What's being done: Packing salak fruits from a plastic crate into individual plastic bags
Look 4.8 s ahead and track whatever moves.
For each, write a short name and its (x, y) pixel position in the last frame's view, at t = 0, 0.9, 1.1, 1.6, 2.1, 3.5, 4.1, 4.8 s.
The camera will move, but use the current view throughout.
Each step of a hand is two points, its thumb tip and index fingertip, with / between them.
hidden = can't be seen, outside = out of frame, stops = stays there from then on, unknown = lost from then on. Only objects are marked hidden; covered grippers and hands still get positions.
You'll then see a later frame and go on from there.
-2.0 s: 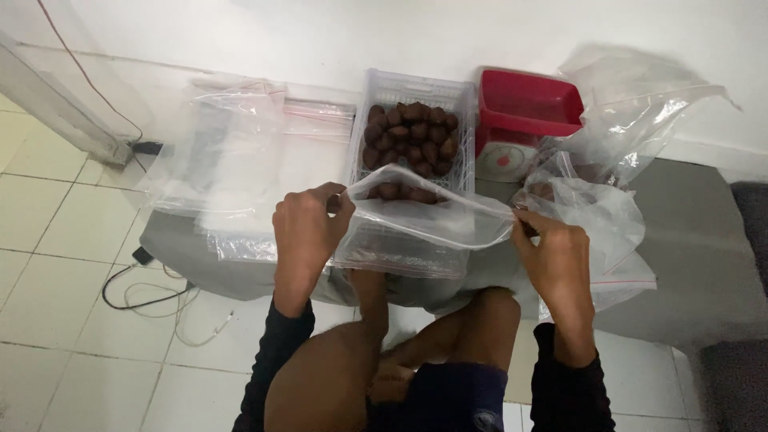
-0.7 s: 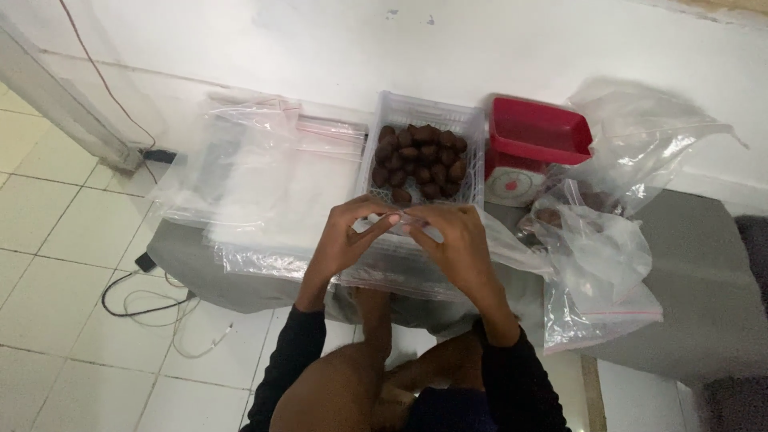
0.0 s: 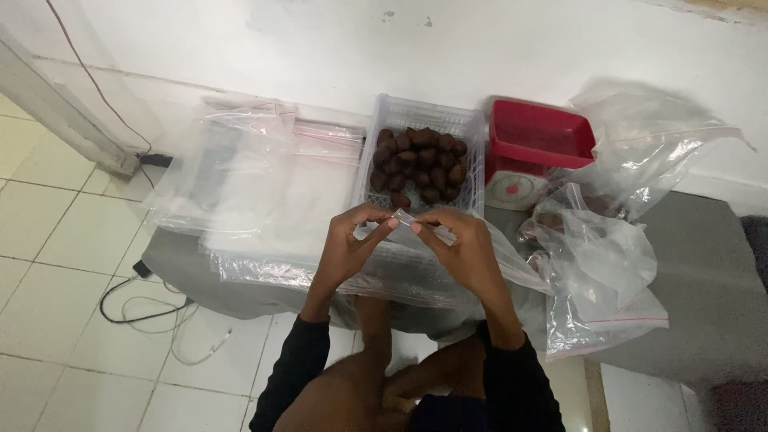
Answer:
left hand: (397, 222)/(399, 219) (400, 223)/(404, 217) (400, 224)/(406, 221) (402, 230)/(410, 227) (396, 229)/(400, 226) (386, 241)/(391, 233) (378, 240)/(388, 237) (379, 245)/(389, 240)
right hand: (415, 225)/(410, 219) (408, 227)/(411, 225) (409, 232)/(414, 228) (408, 234)/(416, 231) (405, 234)/(408, 233) (400, 237)/(401, 241) (406, 238)/(408, 241) (405, 241)/(403, 240)

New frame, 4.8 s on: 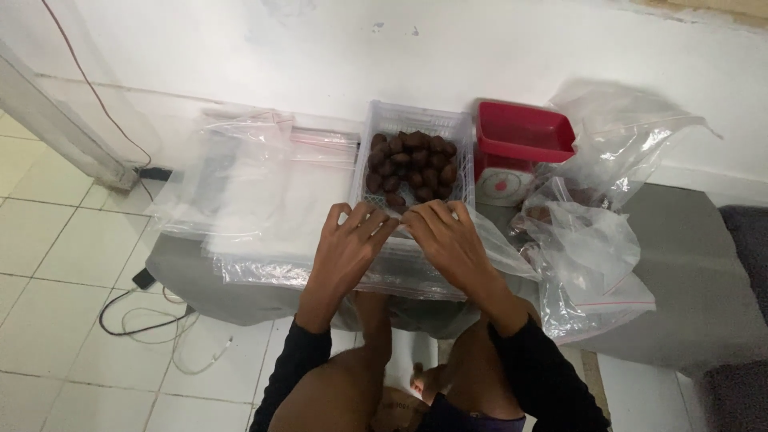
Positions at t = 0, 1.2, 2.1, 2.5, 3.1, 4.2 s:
left hand: (382, 230)/(392, 225) (385, 232)/(390, 233) (384, 236)/(387, 243) (386, 237)/(387, 252) (386, 238)/(383, 253) (383, 234)/(386, 246)
right hand: (406, 223)/(405, 222) (407, 225)/(409, 229) (411, 235)/(413, 239) (417, 241)/(421, 247) (433, 244)/(434, 249) (412, 246)/(413, 225)

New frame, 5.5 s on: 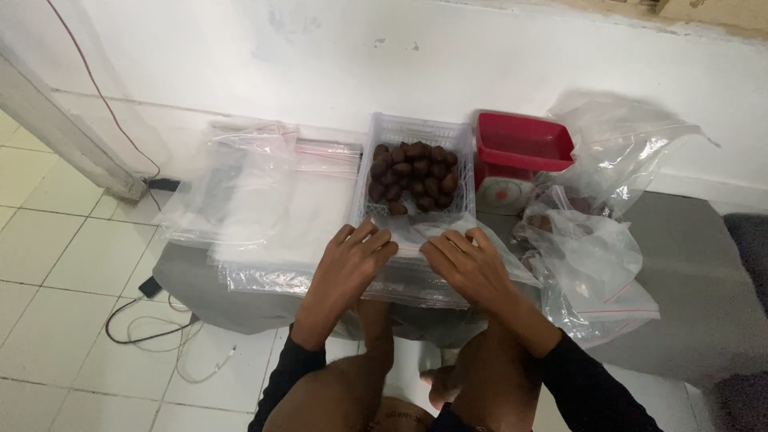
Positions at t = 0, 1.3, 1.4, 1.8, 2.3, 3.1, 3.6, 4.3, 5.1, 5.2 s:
left hand: (382, 254)/(389, 254) (424, 241)/(429, 242) (421, 236)/(426, 238) (415, 243)/(418, 247) (411, 249)/(415, 253) (424, 268)/(433, 267) (415, 272)/(426, 272) (413, 272)/(426, 270) (423, 267)/(429, 271) (422, 263)/(429, 268)
right hand: (426, 252)/(424, 249) (446, 238)/(449, 241) (452, 232)/(455, 238) (453, 246)/(455, 246) (463, 260)/(462, 254) (454, 260)/(455, 269) (457, 270)/(455, 275) (475, 273)/(473, 276) (467, 276)/(468, 267) (462, 268)/(460, 271)

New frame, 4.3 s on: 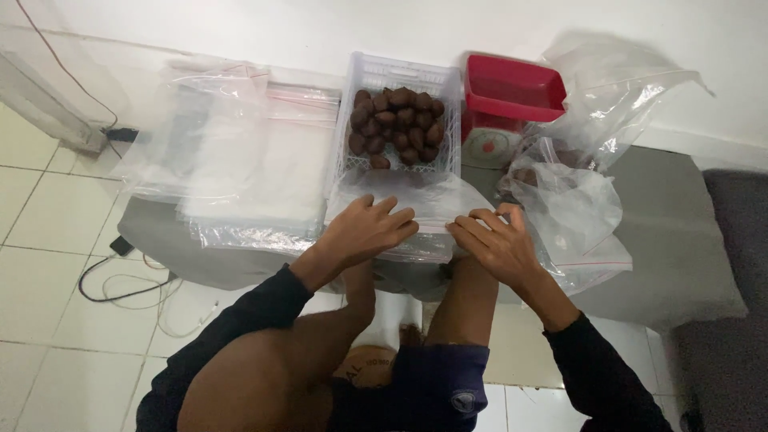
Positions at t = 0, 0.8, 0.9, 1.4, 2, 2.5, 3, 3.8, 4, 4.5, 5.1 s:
left hand: (393, 226)/(407, 225) (404, 222)/(410, 226) (403, 217)/(410, 222) (399, 220)/(405, 226) (392, 226)/(401, 226) (392, 224)/(399, 226) stops
right hand: (457, 227)/(454, 231) (448, 230)/(450, 221) (444, 222)/(442, 225) (443, 220)/(440, 227) (464, 232)/(461, 234) (483, 236)/(476, 236) (493, 236)/(489, 238) (503, 243)/(500, 242) (508, 242)/(504, 243) stops

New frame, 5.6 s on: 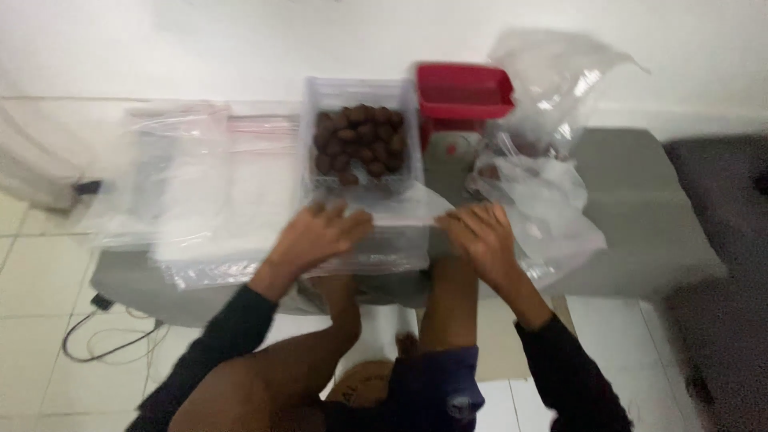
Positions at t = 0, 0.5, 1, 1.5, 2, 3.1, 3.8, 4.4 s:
clear plastic zip bag: (390, 214) (376, 205) (391, 194) (395, 211) (393, 213) (385, 216) stops
left hand: (350, 229)/(367, 227) (313, 181)/(317, 178) (325, 174)/(325, 180) (347, 199)/(343, 199) (347, 199)/(348, 204) (343, 198)/(347, 202) (343, 198)/(340, 208) (330, 201)/(334, 201)
right hand: (442, 223)/(441, 220) (444, 195)/(444, 191) (421, 189)/(431, 161) (355, 203)/(353, 197) (359, 207)/(357, 202) (352, 207)/(350, 206) (347, 204)/(347, 209) (349, 198)/(352, 207)

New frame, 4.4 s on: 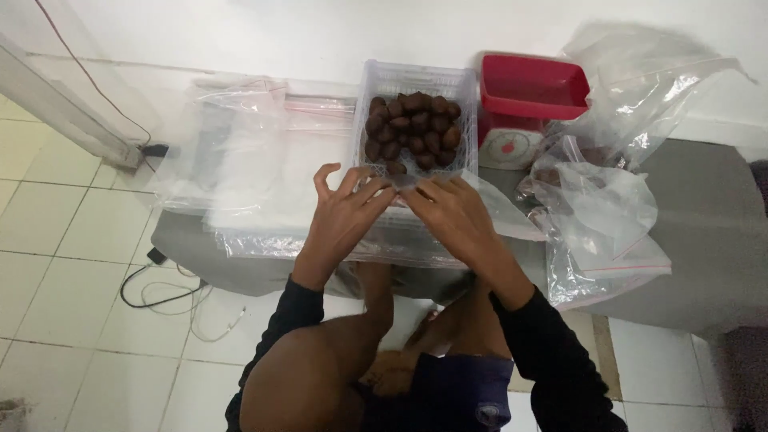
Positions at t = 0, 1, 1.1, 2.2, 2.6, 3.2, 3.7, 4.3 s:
left hand: (387, 193)/(391, 194) (403, 222)/(403, 195) (410, 216)/(412, 187) (381, 209)/(381, 220) (372, 229)/(396, 219) (375, 212)/(377, 225) (381, 213)/(385, 220) (376, 207)/(386, 211)
right hand: (407, 193)/(408, 202) (443, 205)/(437, 207) (442, 208)/(433, 207) (440, 210)/(437, 216) (439, 215)/(437, 221) (420, 211)/(421, 213) (423, 205)/(427, 213) (422, 207)/(417, 210)

